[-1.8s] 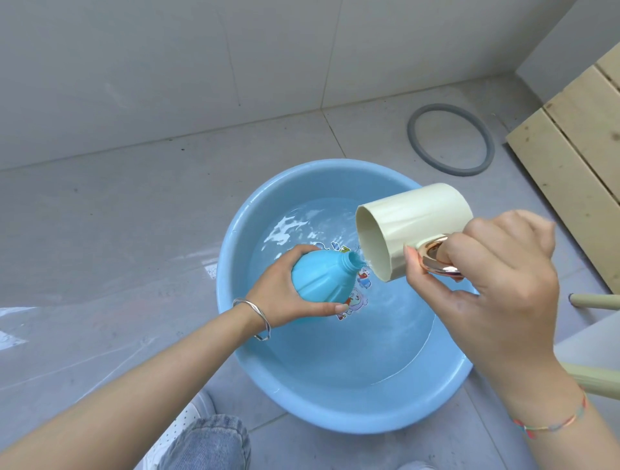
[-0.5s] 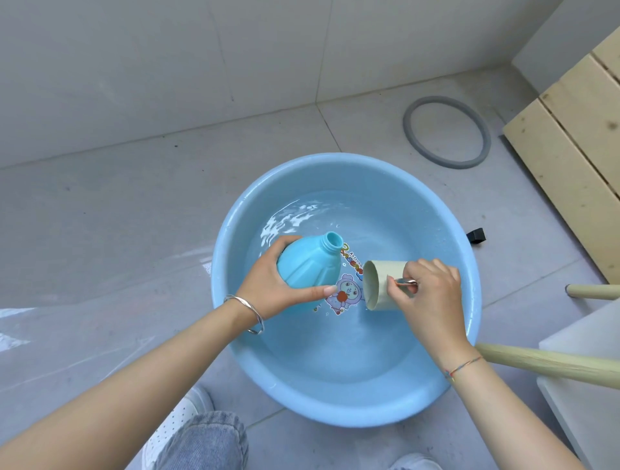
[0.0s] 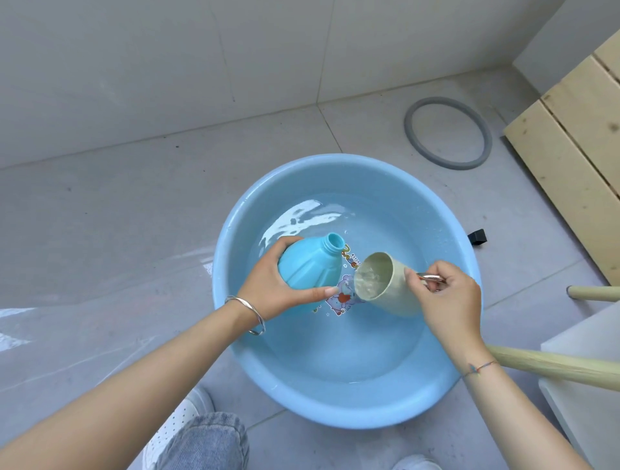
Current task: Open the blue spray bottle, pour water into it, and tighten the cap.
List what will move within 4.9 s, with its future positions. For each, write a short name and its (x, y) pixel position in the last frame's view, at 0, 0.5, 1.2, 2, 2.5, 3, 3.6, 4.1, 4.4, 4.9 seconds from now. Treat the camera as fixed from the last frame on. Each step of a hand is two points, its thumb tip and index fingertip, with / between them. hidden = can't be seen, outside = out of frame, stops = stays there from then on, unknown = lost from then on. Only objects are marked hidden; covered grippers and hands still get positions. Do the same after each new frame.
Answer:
cream mug with metallic ring handle: (387, 284) (396, 248) (398, 244) (406, 239) (410, 233) (411, 228) (392, 228) (401, 230) (394, 274) (389, 288)
left hand: (334, 292)/(310, 246) (337, 300)/(316, 245) (337, 302)/(318, 249) (337, 303)/(318, 250) (338, 304)/(319, 251) (337, 305)/(318, 250) (338, 304)/(318, 250) (335, 298)/(314, 248) stops
right hand: (407, 271)/(433, 290) (445, 237)/(471, 269) (439, 236)/(469, 267) (436, 230)/(469, 261) (436, 226)/(466, 261) (424, 226)/(454, 261) (400, 232)/(420, 270) (442, 225)/(465, 258) (405, 264)/(425, 281) (392, 283)/(409, 292)

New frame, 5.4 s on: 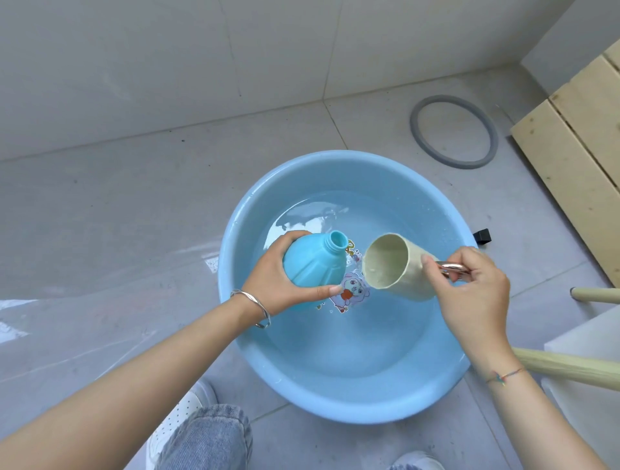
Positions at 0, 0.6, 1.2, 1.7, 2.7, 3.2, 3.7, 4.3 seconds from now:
blue spray bottle body: (316, 263) (316, 264) (317, 264) (316, 265) (316, 265) (312, 260) (433, 189) hidden
cream mug with metallic ring handle: (399, 266) (396, 231) (400, 225) (400, 223) (400, 221) (422, 217) outside hidden
left hand: (340, 292)/(317, 242) (346, 297)/(321, 241) (343, 297)/(321, 240) (342, 296)/(321, 241) (342, 295)/(322, 241) (340, 289)/(316, 233) (527, 238)/(442, 116) unknown
right hand: (426, 258)/(450, 282) (439, 223)/(471, 256) (426, 219)/(454, 253) (425, 217)/(453, 252) (421, 218)/(447, 254) (497, 216)/(509, 258) outside unknown

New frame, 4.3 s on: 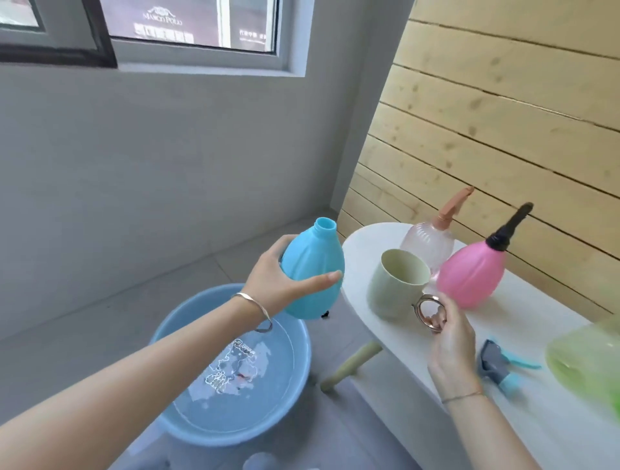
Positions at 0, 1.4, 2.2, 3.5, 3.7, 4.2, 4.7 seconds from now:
blue spray bottle body: (313, 270) (502, 373) (511, 376) stops
gray and blue spray head: (498, 365) outside outside (586, 322) (587, 324) (597, 327) (612, 351)
left hand: (338, 277)/(318, 241) (548, 399)/(493, 334) (558, 407)/(497, 342) (547, 399)/(492, 340) (549, 401)/(492, 341) (548, 400)/(492, 339) (553, 403)/(493, 340)
right hand: (436, 294)/(445, 309) outside outside (530, 345)/(542, 327) (524, 333)/(541, 331) (576, 324)/(586, 288) (572, 293)/(547, 277)

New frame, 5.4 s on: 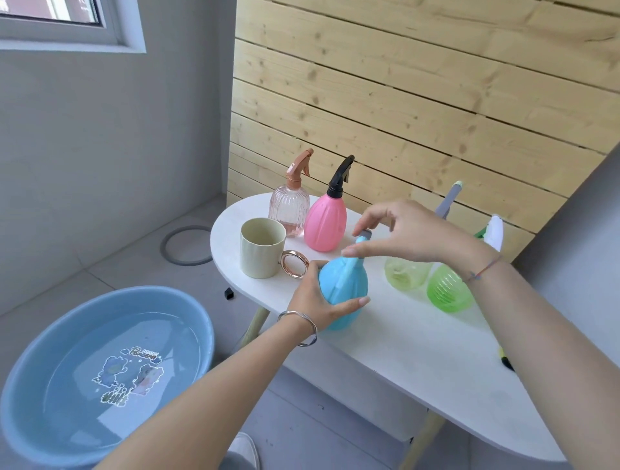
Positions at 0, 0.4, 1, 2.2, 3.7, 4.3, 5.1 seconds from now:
blue spray bottle body: (343, 290) (342, 290) (342, 292) (374, 298) (379, 303) (368, 264) (362, 237)
gray and blue spray head: (358, 247) (347, 239) (359, 235) (406, 245) (409, 248) (401, 209) (385, 193)
left hand: (367, 299)/(334, 267) (365, 300)/(333, 268) (361, 307)/(335, 261) (380, 315)/(368, 268) (390, 319)/(371, 280) (336, 226)/(325, 197) (330, 228)/(320, 189)
right hand: (341, 253)/(354, 240) (352, 270)/(340, 237) (345, 260)/(344, 249) (390, 271)/(407, 262) (383, 268)/(386, 258) (382, 228)/(383, 217) (369, 208)/(371, 201)

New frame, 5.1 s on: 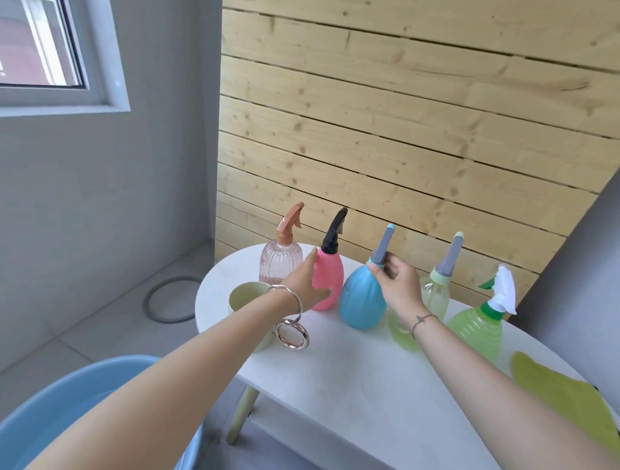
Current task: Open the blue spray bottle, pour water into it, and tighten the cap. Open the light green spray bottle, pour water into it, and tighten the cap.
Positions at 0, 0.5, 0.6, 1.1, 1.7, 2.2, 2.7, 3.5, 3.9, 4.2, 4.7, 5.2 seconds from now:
translucent light green bottle body: (423, 312) (423, 312) (423, 312) (422, 324) (442, 369) (458, 374) (459, 364) (425, 394) (418, 396) (388, 367) (382, 367) (370, 357)
gray and pale green spray head: (449, 257) (449, 257) (449, 257) (455, 262) (512, 267) (553, 252) (542, 242) (565, 249) (492, 263) (526, 249) (594, 209) (430, 326)
left hand: (327, 288)/(313, 244) (339, 289)/(319, 248) (349, 290)/(329, 252) (396, 318)/(370, 269) (475, 393)/(426, 325) (488, 353)/(458, 326) (483, 339)/(442, 309) (472, 339)/(440, 319) (434, 310)/(411, 301) (422, 311)/(406, 297) (413, 325)/(400, 304) (400, 387)/(370, 334)
right hand: (368, 263)/(369, 256) (403, 290)/(416, 279) (423, 289)/(451, 283) (432, 281)/(439, 279) (476, 290)/(463, 282) (548, 279)/(485, 264) (526, 272)/(492, 260) (526, 273)/(481, 254) (452, 280)/(438, 272) (487, 260)/(468, 241) (556, 224)/(543, 221) (438, 335)/(429, 338)

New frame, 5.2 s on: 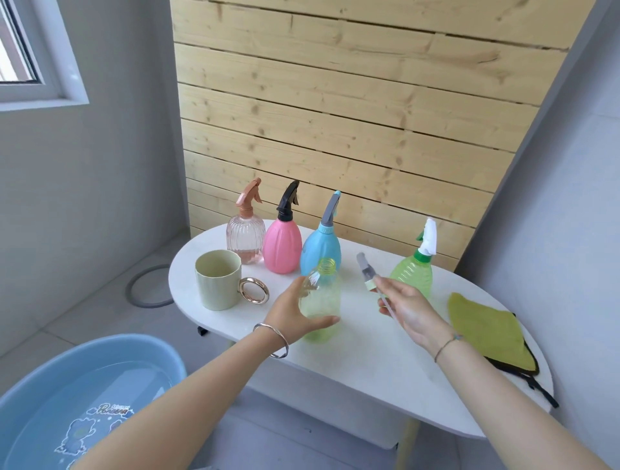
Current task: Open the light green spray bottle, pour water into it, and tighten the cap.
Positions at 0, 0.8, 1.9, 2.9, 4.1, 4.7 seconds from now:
cream mug with metallic ring handle: (219, 279) (219, 279) (47, 338) (110, 417) (81, 380) (72, 378)
translucent light green bottle body: (320, 301) (233, 308) (30, 395) (23, 442) (57, 438) (58, 439)
gray and pale green spray head: (367, 270) (314, 306) hidden hidden hidden hidden
left hand: (341, 319)/(319, 283) (252, 327)/(239, 287) (52, 396)/(37, 374) (46, 440)/(30, 430) (75, 452)/(59, 423) (73, 452)/(59, 423)
right hand: (374, 278)/(368, 281) (295, 297)/(299, 296) (93, 310)/(113, 320) (119, 398)/(131, 400) (105, 362)/(122, 363) (96, 363)/(112, 364)

